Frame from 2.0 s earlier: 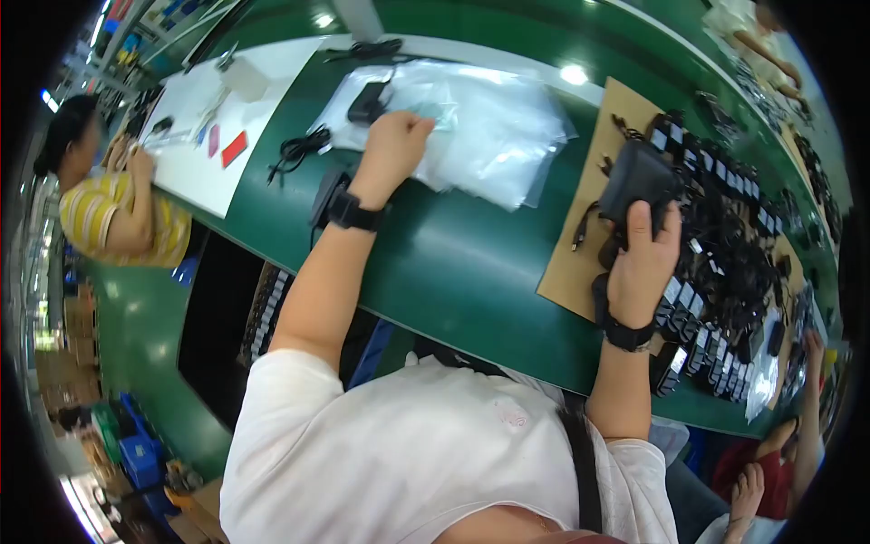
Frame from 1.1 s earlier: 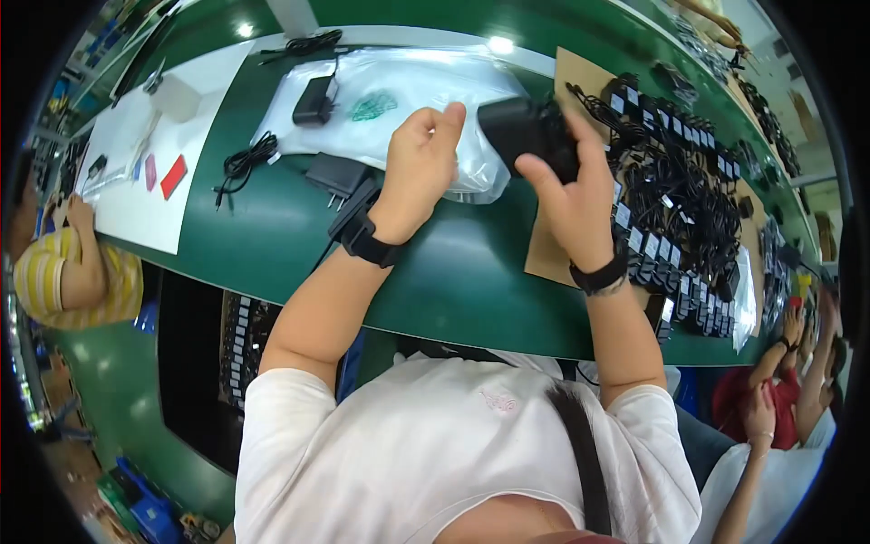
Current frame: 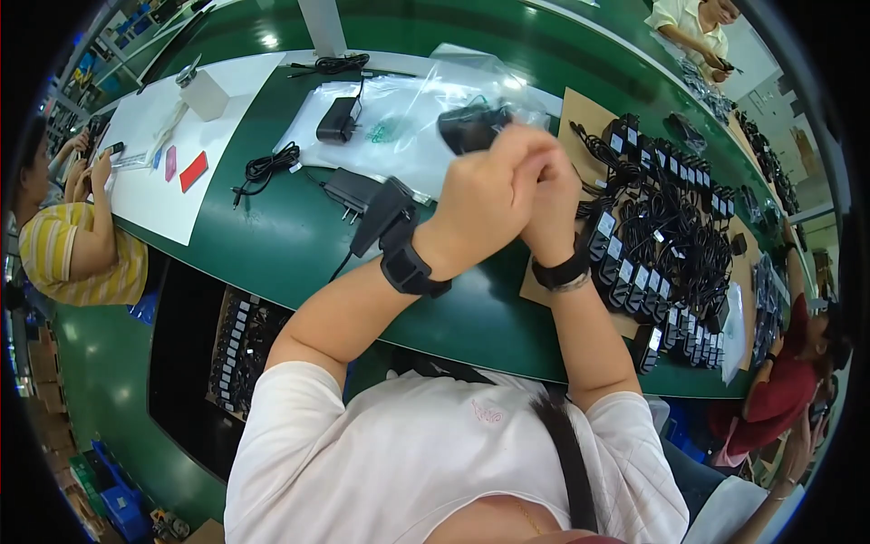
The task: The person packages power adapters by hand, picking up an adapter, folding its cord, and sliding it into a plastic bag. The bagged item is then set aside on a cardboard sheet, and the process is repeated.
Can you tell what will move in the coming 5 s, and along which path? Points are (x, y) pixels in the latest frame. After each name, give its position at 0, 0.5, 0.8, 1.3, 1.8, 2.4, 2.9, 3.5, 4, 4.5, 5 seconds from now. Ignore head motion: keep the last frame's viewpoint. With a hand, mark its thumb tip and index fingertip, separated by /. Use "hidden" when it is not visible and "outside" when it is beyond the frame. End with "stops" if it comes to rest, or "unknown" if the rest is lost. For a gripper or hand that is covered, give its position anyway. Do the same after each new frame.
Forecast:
black power adapter with cord: (473, 129) (519, 118) (524, 123) (526, 107) (475, 117) (431, 108) (450, 121) (488, 158) (458, 137) (418, 70) (516, 32)
clear plastic bag: (478, 102) (537, 121) (551, 128) (546, 132) (498, 137) (472, 117) (511, 116) (493, 136) (462, 130) (418, 70) (516, 32)
left hand: (545, 158)/(552, 144) (548, 203)/(568, 199) (462, 53)/(412, 33) (511, 159)/(493, 140) (492, 150)/(498, 134) (455, 129)/(453, 106) (495, 151)/(490, 114) (478, 135)/(486, 136) (448, 110)/(428, 132) (376, 98)/(371, 104) (394, 103)/(384, 98)
right hand: (507, 156)/(512, 136) (509, 137)/(523, 111) (520, 144)/(534, 105) (529, 132)/(544, 106) (504, 151)/(507, 122) (521, 140)/(513, 128) (516, 137)/(492, 116) (529, 133)/(508, 152) (504, 128)/(483, 128) (467, 71)/(462, 81) (550, 48)/(550, 40)

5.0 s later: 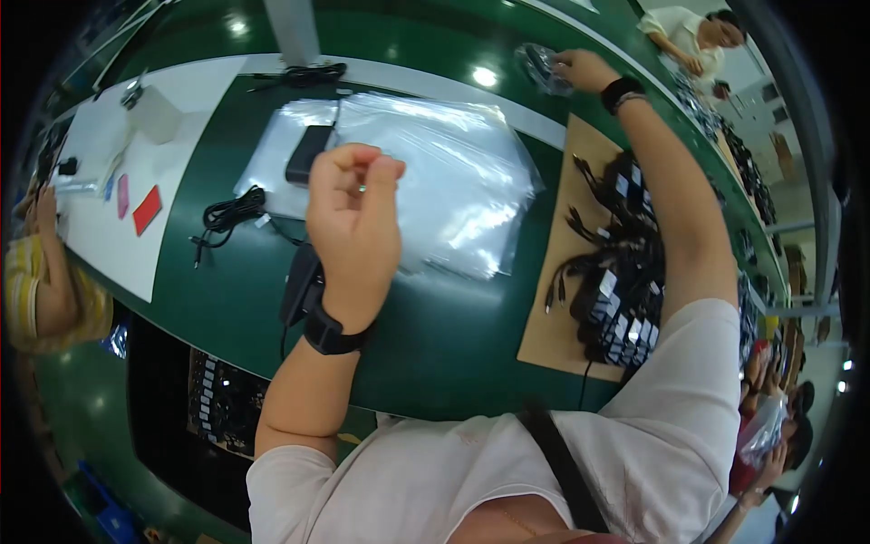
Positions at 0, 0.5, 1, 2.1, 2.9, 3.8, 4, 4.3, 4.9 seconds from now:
black power adapter with cord: (546, 68) (709, 218) stops
clear plastic bag: (546, 68) (709, 218) stops
black power adapter with cord: hidden (621, 148) (754, 178) (498, 182) (456, 190) (447, 203) (455, 196) (544, 168) (755, 197)
clear plastic bag: hidden hidden hidden hidden hidden hidden hidden (467, 231) (436, 183)
left hand: (390, 163)/(376, 153) (427, 174)/(417, 160) (458, 171)/(455, 157) (552, 205)/(538, 166) (502, 218)/(485, 152) (496, 211)/(482, 177) (493, 217)/(480, 165) (503, 194)/(505, 119) (428, 182)/(402, 195)
right hand: (554, 67)/(553, 57) (612, 158)/(628, 132) (770, 191)/(769, 172) (560, 194)/(568, 129) (492, 236)/(510, 159) (500, 213)/(470, 202) (477, 241)/(469, 200) (556, 210)/(544, 172) (755, 233)/(736, 201)

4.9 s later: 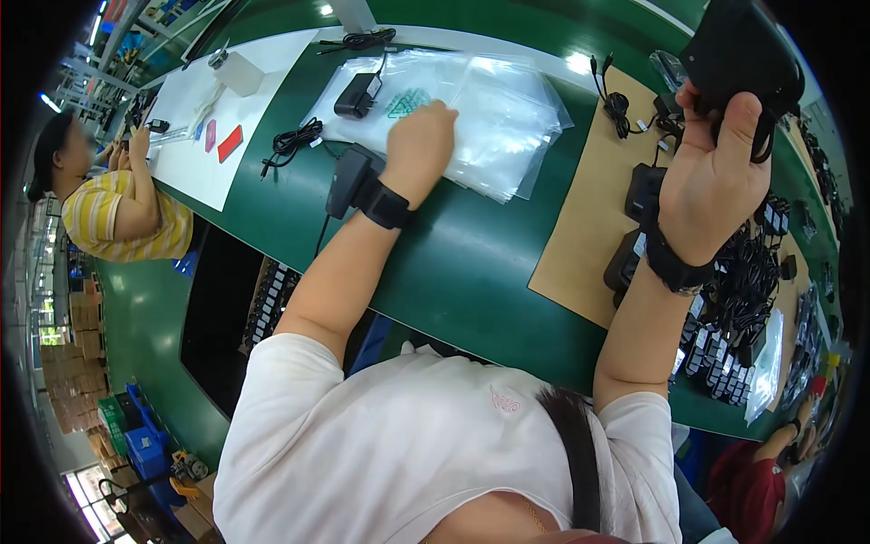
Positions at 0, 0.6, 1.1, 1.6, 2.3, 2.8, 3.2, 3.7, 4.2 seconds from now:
black power adapter with cord: (741, 61) (539, 71) (494, 125) (491, 106) (486, 80) (509, 68) (462, 94) (420, 90) (398, 92)
clear plastic bag: (469, 120) (471, 139) (466, 123) (460, 101) (495, 63) (533, 91) (497, 116) (460, 94) (452, 65)
left hand: (459, 117)/(436, 128) (490, 127)/(452, 124) (452, 80)/(448, 104) (500, 133)/(483, 128) (560, 170)/(541, 152) (509, 119)/(491, 92) (457, 87)/(475, 79) (446, 99)/(445, 80) (426, 98)/(423, 72)
right hand: (754, 103)/(727, 77) (561, 85)/(534, 83) (495, 149)/(516, 104) (492, 158)/(504, 148) (511, 124)/(529, 77) (520, 89)/(560, 68) (483, 112)/(500, 89) (536, 82)/(522, 62) (587, 73)/(585, 54)

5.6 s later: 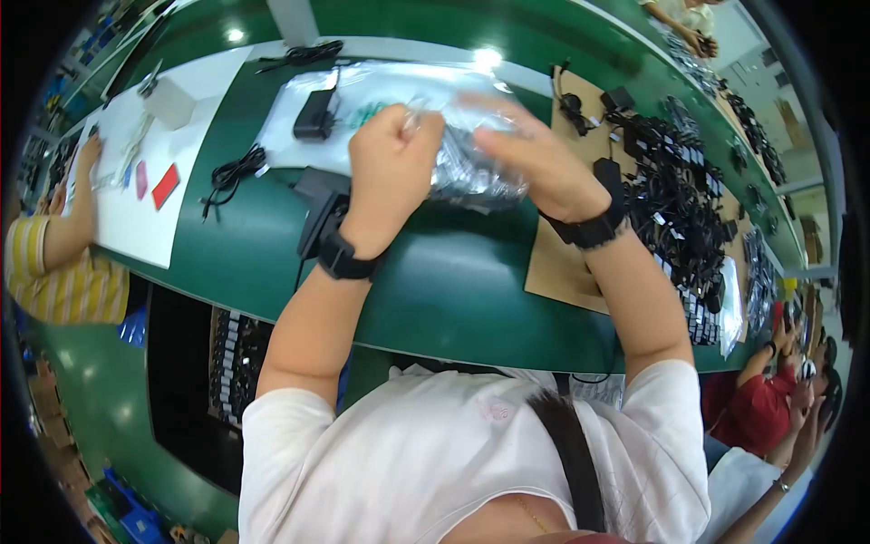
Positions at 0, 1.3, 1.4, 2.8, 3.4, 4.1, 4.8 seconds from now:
black power adapter with cord: (473, 170) (686, 123) stops
clear plastic bag: (473, 160) (686, 123) stops
black power adapter with cord: (617, 101) (720, 74) (734, 71) (509, 154) (487, 144) (409, 152) (497, 151)
left hand: (437, 119)/(410, 150) (394, 98)/(385, 106) (398, 99)/(389, 106) (525, 138)/(523, 124) (511, 153)/(484, 132) (468, 152)/(440, 115) (506, 158)/(476, 132)
right hand: (484, 138)/(463, 124) (696, 52)/(692, 50) (728, 62)/(720, 55) (551, 129)/(524, 135) (509, 162)/(509, 123) (499, 163)/(473, 172) (510, 180)/(509, 146)

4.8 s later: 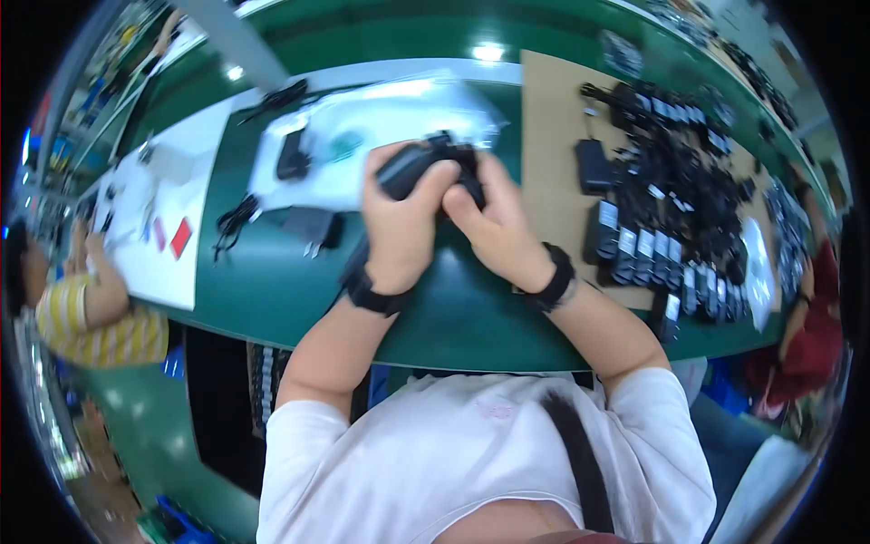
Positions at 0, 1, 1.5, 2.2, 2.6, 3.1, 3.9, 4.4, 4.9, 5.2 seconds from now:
black power adapter with cord: (421, 166) (619, 81) (595, 77) (479, 121) (422, 198) (429, 134) (414, 142) (396, 152) (388, 164) (360, 148)
clear plastic bag: (387, 136) (391, 151) (383, 154) (444, 205) (419, 164) (412, 99) (443, 147) (440, 161) (427, 174) (407, 132)
left hand: (445, 166)/(416, 147) (408, 158)/(388, 162) (323, 144)/(326, 152) (487, 187)/(445, 182) (419, 138)/(417, 157) (459, 161)/(435, 176) (398, 126)/(412, 137) (416, 140)/(412, 119) (428, 160)/(430, 136) (394, 149)/(385, 127)
right hand: (446, 189)/(446, 154) (643, 92)/(630, 64) (605, 82)/(593, 65) (503, 111)/(490, 115) (450, 198)/(446, 162) (454, 148)/(450, 141) (435, 137)/(432, 120) (436, 148)/(445, 114) (441, 153)/(440, 125) (484, 97)/(470, 82)

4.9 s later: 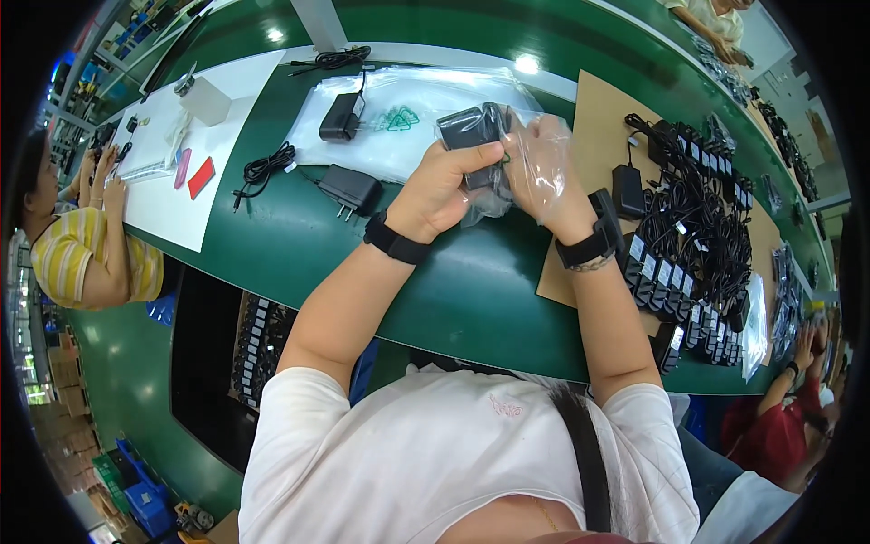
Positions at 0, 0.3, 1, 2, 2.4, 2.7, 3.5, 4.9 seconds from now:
black power adapter with cord: (474, 139) (449, 115) (462, 124) (487, 159) (476, 139) (563, 19) (585, 49) (585, 49)
clear plastic bag: (506, 160) (500, 114) (533, 100) (494, 145) (476, 137) (561, 19) (585, 49) (585, 49)
black power adapter with cord: (628, 192) (628, 192) (628, 192) (628, 192) (628, 192) (628, 192) (631, 173) (488, 124)
left hand: (505, 147)/(509, 126) (475, 128)/(469, 104) (498, 144)/(490, 104) (476, 127)/(457, 141) (424, 97)/(416, 104) (399, 98)/(382, 88) (472, 126)/(465, 113) (517, 141)/(485, 104)
right hand: (510, 146)/(515, 119) (570, 105)/(554, 87) (528, 119)/(499, 103) (535, 140)/(510, 124) (501, 93)/(484, 92) (569, 26)/(565, 20) (626, 187)/(639, 148) (525, 151)/(522, 106)

